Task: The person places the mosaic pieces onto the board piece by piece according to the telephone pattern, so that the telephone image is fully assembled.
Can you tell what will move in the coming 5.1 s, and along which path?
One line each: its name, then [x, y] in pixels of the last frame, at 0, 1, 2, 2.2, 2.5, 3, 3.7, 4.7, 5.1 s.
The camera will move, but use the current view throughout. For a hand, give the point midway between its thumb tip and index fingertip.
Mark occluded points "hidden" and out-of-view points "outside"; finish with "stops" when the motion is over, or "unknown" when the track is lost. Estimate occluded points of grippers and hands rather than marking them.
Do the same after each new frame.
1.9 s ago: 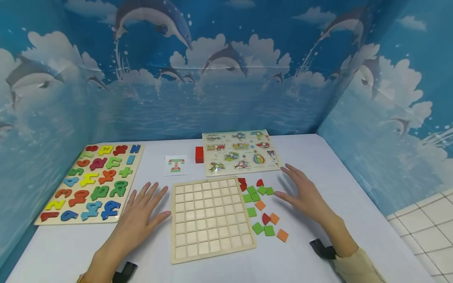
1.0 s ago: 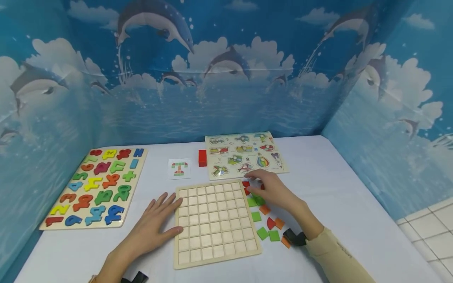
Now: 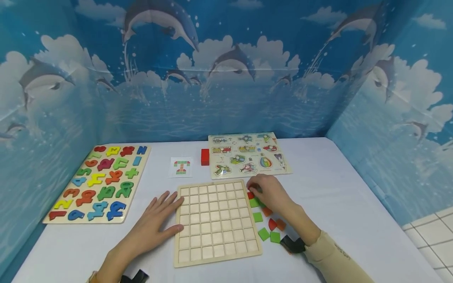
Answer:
red quarter-circle tile: [244, 188] [235, 194] stops
red quarter-circle tile: [266, 187] [266, 187] [266, 187] [266, 187] [267, 186] [268, 186] [275, 186] [277, 183] [279, 183]
right hand: [255, 188] [244, 194] [269, 177] [272, 181] [270, 186] [272, 187] [279, 188] [283, 185] [284, 186]

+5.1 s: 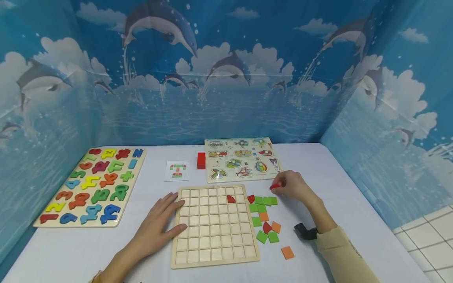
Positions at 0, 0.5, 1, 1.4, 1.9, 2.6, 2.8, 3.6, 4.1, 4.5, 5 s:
red quarter-circle tile: [275, 186] [236, 185] [197, 196] [194, 201] stops
green square tile: [266, 200] [266, 200] [266, 200] [266, 200] [266, 200] [266, 200] [266, 200] [267, 199] [268, 197] [269, 196] [245, 192]
right hand: [279, 189] [244, 185] [206, 194] [200, 198] [206, 192] [250, 183] [260, 189] [274, 200] [275, 199] [276, 197] [251, 194]

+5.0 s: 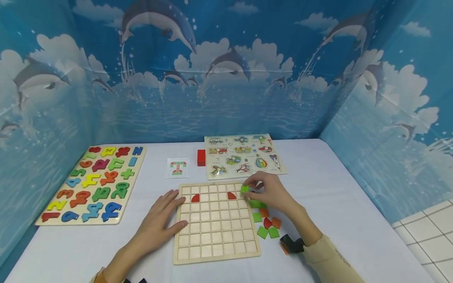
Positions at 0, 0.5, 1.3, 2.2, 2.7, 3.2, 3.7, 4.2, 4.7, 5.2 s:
red quarter-circle tile: hidden hidden hidden [251, 195] [250, 195] [228, 216] [226, 223] stops
green square tile: [245, 189] [223, 195] stops
right hand: [252, 191] [230, 197] [238, 191] [258, 196] [255, 195] [234, 214] [228, 221] [229, 222] [228, 222] [250, 195]

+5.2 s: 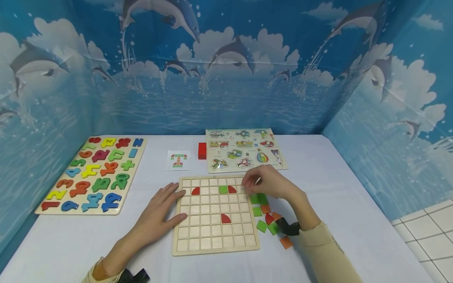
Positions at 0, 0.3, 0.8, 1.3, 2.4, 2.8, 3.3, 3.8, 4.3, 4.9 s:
green square tile: [276, 193] [276, 193] [276, 193] [268, 189] [241, 187] [234, 195] stops
right hand: [251, 190] [273, 183] [281, 190] [275, 189] [248, 184] [241, 194] [241, 193] [239, 196] [256, 187] [265, 194]

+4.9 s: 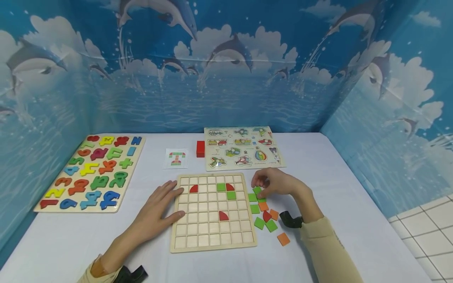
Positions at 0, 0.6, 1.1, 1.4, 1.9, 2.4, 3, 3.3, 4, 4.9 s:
green square tile: [257, 190] [262, 187] [240, 178] [215, 185] [195, 195] [193, 199] stops
right hand: [263, 192] [265, 189] [247, 176] [220, 182] [200, 193] [198, 197] [199, 201] [213, 198] [256, 198] [260, 194]

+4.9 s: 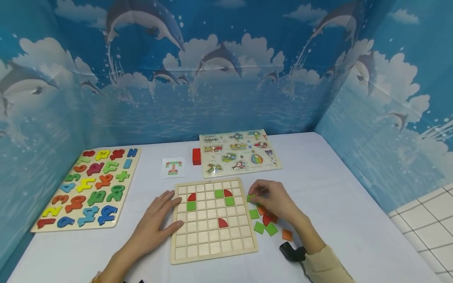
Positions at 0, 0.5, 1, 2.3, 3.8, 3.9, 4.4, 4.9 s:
green square tile: [251, 198] [233, 187] [204, 188] [200, 195] stops
green square tile: [258, 201] [258, 201] [258, 201] hidden [263, 197] [267, 190] [254, 175] [214, 184]
right hand: [257, 197] [239, 185] [210, 185] [242, 192] [266, 199] [269, 192] [258, 173] [219, 181]

